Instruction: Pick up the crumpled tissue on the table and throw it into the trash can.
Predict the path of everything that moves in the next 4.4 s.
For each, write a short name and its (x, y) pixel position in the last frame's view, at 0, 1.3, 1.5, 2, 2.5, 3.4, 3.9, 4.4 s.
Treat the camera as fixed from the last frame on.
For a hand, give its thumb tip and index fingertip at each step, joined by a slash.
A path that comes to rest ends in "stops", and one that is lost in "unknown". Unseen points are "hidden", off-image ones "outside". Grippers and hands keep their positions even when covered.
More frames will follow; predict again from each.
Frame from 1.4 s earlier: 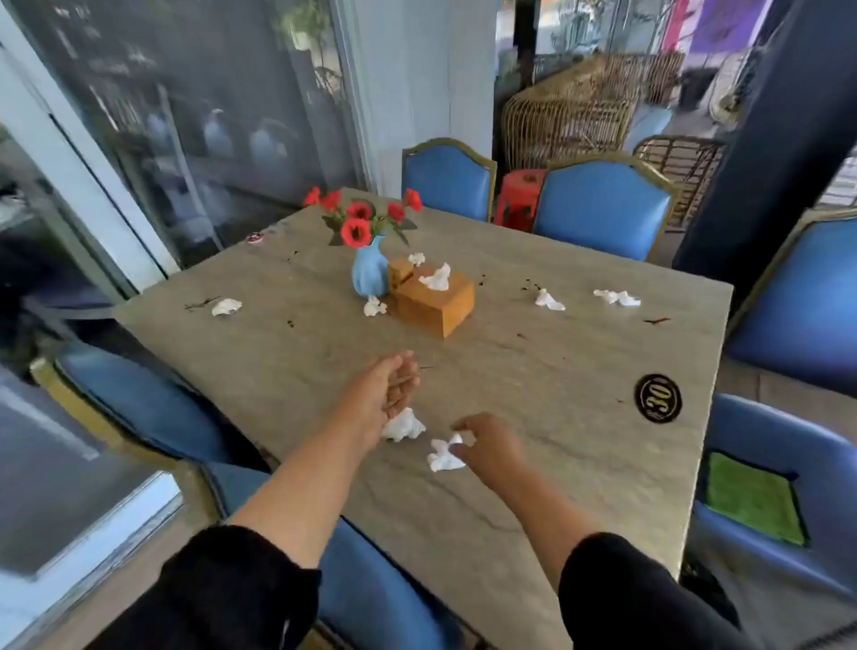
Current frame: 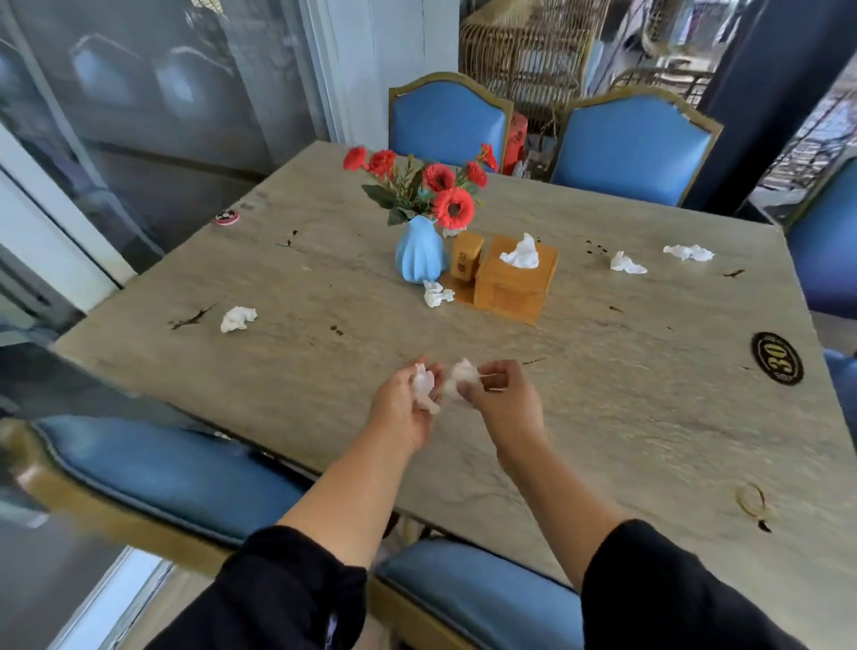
crumpled white tissue: (423, 387) (195, 291) (220, 296) (343, 287) (370, 298) (451, 397) outside outside
crumpled white tissue: (238, 318) (230, 329) (238, 285) hidden hidden hidden hidden hidden
crumpled white tissue: (437, 293) (437, 293) (437, 293) (428, 286) (406, 290) hidden hidden hidden
left hand: (422, 369)/(434, 354) (205, 276)/(207, 278) (230, 277)/(236, 283) (358, 277)/(357, 279) (377, 286)/(375, 283) (474, 367)/(475, 359) (778, 461)/(791, 466) outside
right hand: (463, 382)/(478, 372) (246, 320)/(240, 321) (256, 293)/(252, 284) (405, 297)/(402, 280) (397, 289)/(397, 275) (520, 387)/(507, 365) (856, 508)/(832, 485) outside

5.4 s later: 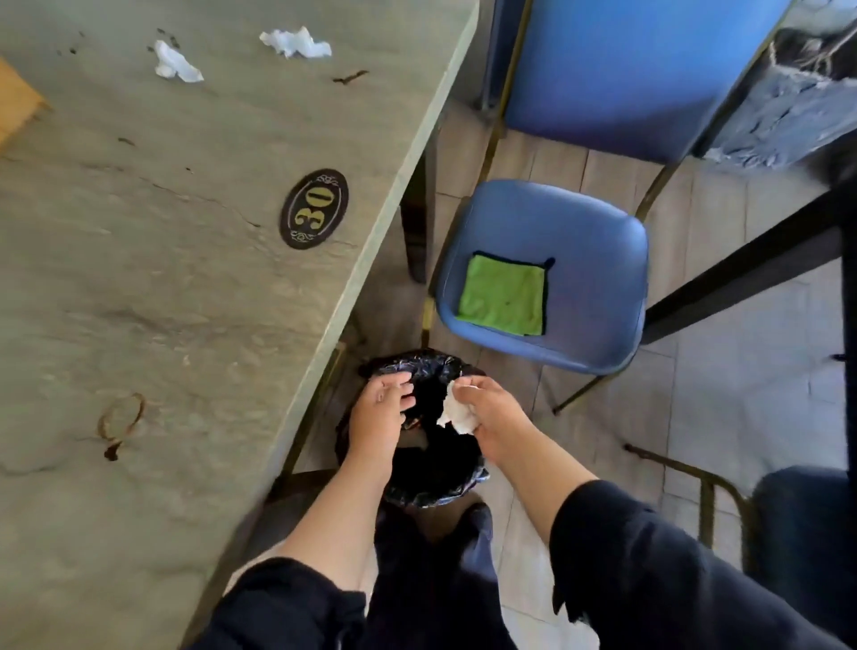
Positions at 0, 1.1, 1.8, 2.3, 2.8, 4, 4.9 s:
crumpled white tissue: (458, 409) (370, 406) hidden hidden hidden hidden hidden
crumpled white tissue: (296, 43) (296, 43) (302, 43) (285, 32) (229, 57) outside outside
left hand: (399, 387)/(415, 379) (313, 156)/(332, 140) (275, 50)/(287, 8) (257, 19)/(263, 3) (193, 73)/(193, 58) outside outside
right hand: (454, 392)/(456, 393) (388, 161)/(364, 143) (321, 41)/(302, 18) outside outside/(193, 13) outside outside

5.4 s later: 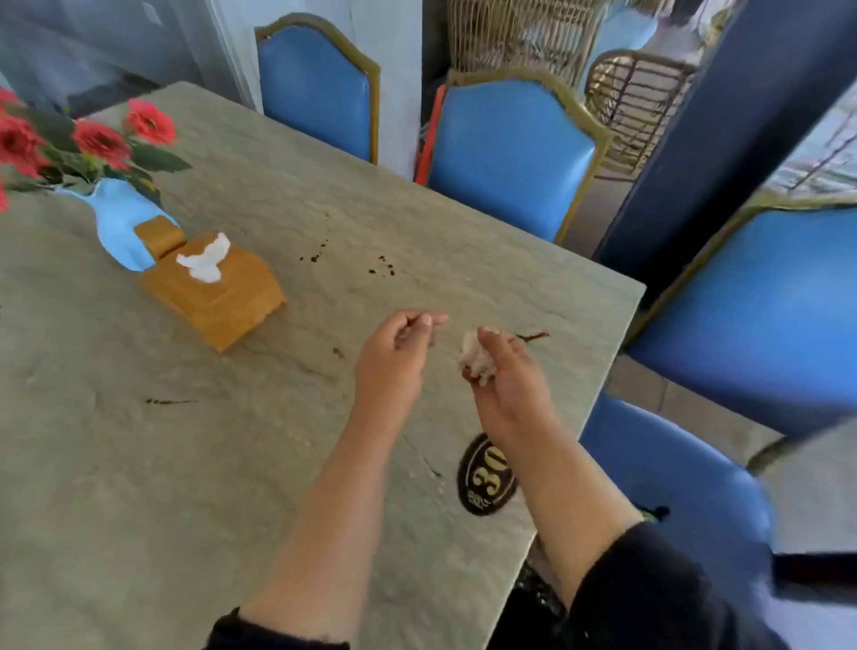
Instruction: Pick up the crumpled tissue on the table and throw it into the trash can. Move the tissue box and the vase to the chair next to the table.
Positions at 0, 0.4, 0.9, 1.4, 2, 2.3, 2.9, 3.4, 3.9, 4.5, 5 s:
crumpled white tissue: (477, 355) (622, 588) outside hidden hidden hidden hidden hidden hidden hidden hidden
wooden tissue box: (212, 291) (212, 291) (212, 291) (212, 291) (212, 291) (212, 291) (209, 287) (264, 314) (604, 375) (742, 466) (728, 477)
left hand: (426, 317)/(446, 317) (599, 569)/(629, 577) outside/(535, 648) (567, 638)/(589, 634) (280, 528)/(300, 522) (154, 401)/(160, 388) (165, 286)/(154, 274) (223, 321)/(196, 296) (605, 403)/(554, 366) (763, 479)/(724, 451) (726, 491)/(707, 464)
right hand: (475, 332)/(482, 341) (617, 555)/(619, 560) (547, 634)/(539, 636) (586, 622)/(570, 608) (404, 486)/(381, 485) (240, 386)/(257, 360) (185, 331)/(218, 263) (251, 376)/(287, 295) (615, 456)/(669, 368) (744, 508)/(784, 459) (734, 513)/(766, 470)

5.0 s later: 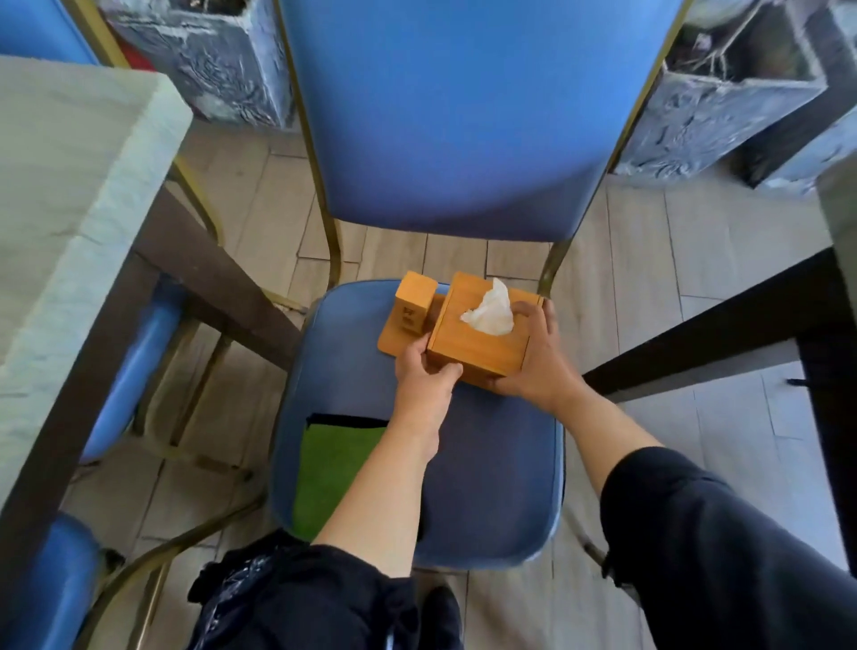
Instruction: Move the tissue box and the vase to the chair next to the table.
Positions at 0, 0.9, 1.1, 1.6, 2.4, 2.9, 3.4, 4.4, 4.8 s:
wooden tissue box: (475, 332) (442, 344) stops
blue vase with red flowers: outside outside outside outside outside outside outside (321, 497) (483, 466)
left hand: (458, 360)/(437, 330) outside unknown
right hand: (480, 381)/(507, 305) outside unknown

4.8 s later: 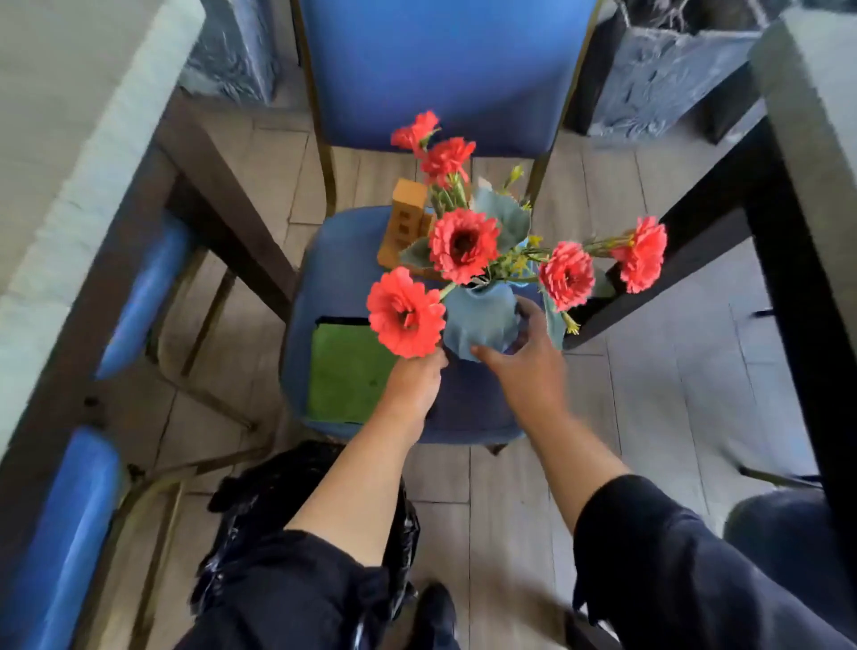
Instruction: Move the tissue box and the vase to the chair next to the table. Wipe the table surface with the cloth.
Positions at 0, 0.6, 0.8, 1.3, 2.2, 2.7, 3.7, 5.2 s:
green cloth with black trim: (354, 371) (354, 371) (354, 371) (331, 418) outside outside outside outside
left hand: (450, 360)/(453, 347) (363, 373)/(351, 354) (337, 404)/(297, 391) (304, 416)/(283, 408) unknown
right hand: (475, 346)/(504, 310) (455, 374)/(483, 363) (410, 423)/(420, 408) (340, 452)/(351, 407) unknown

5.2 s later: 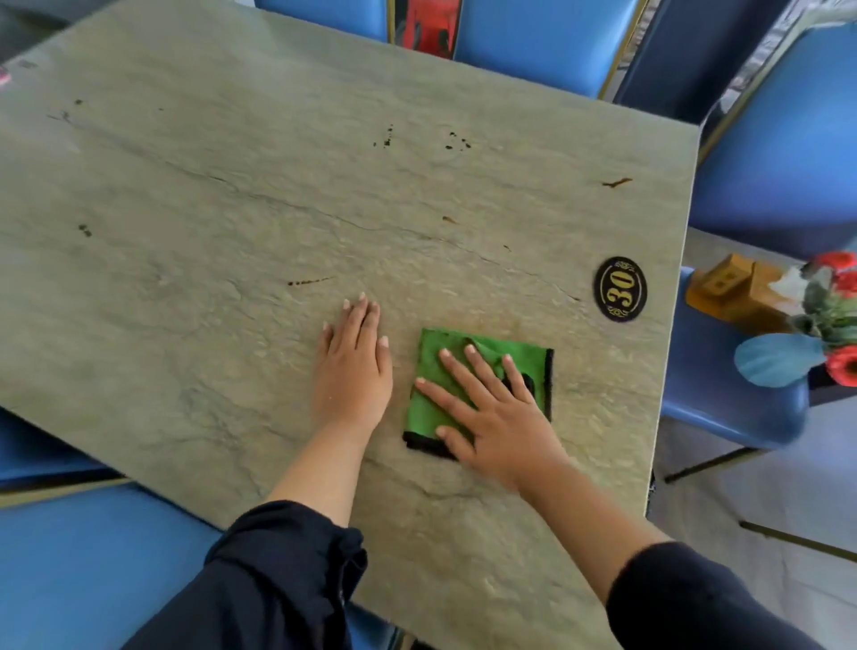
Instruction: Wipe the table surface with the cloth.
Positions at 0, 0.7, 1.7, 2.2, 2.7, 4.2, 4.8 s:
green cloth with black trim: (479, 391) (573, 293) (553, 275) (584, 206) (579, 160) (531, 215) (486, 227)
left hand: (377, 339)/(370, 306) (428, 289)/(418, 261) (581, 269)/(548, 240) (628, 215)/(613, 179) (620, 160)/(601, 136) (575, 221)/(556, 188) (406, 195)/(398, 197)
right hand: (438, 426)/(423, 376) (525, 293)/(533, 256) (637, 253)/(609, 232) (670, 234)/(666, 203) (659, 232)/(662, 193) (624, 227)/(633, 187) (453, 233)/(435, 206)

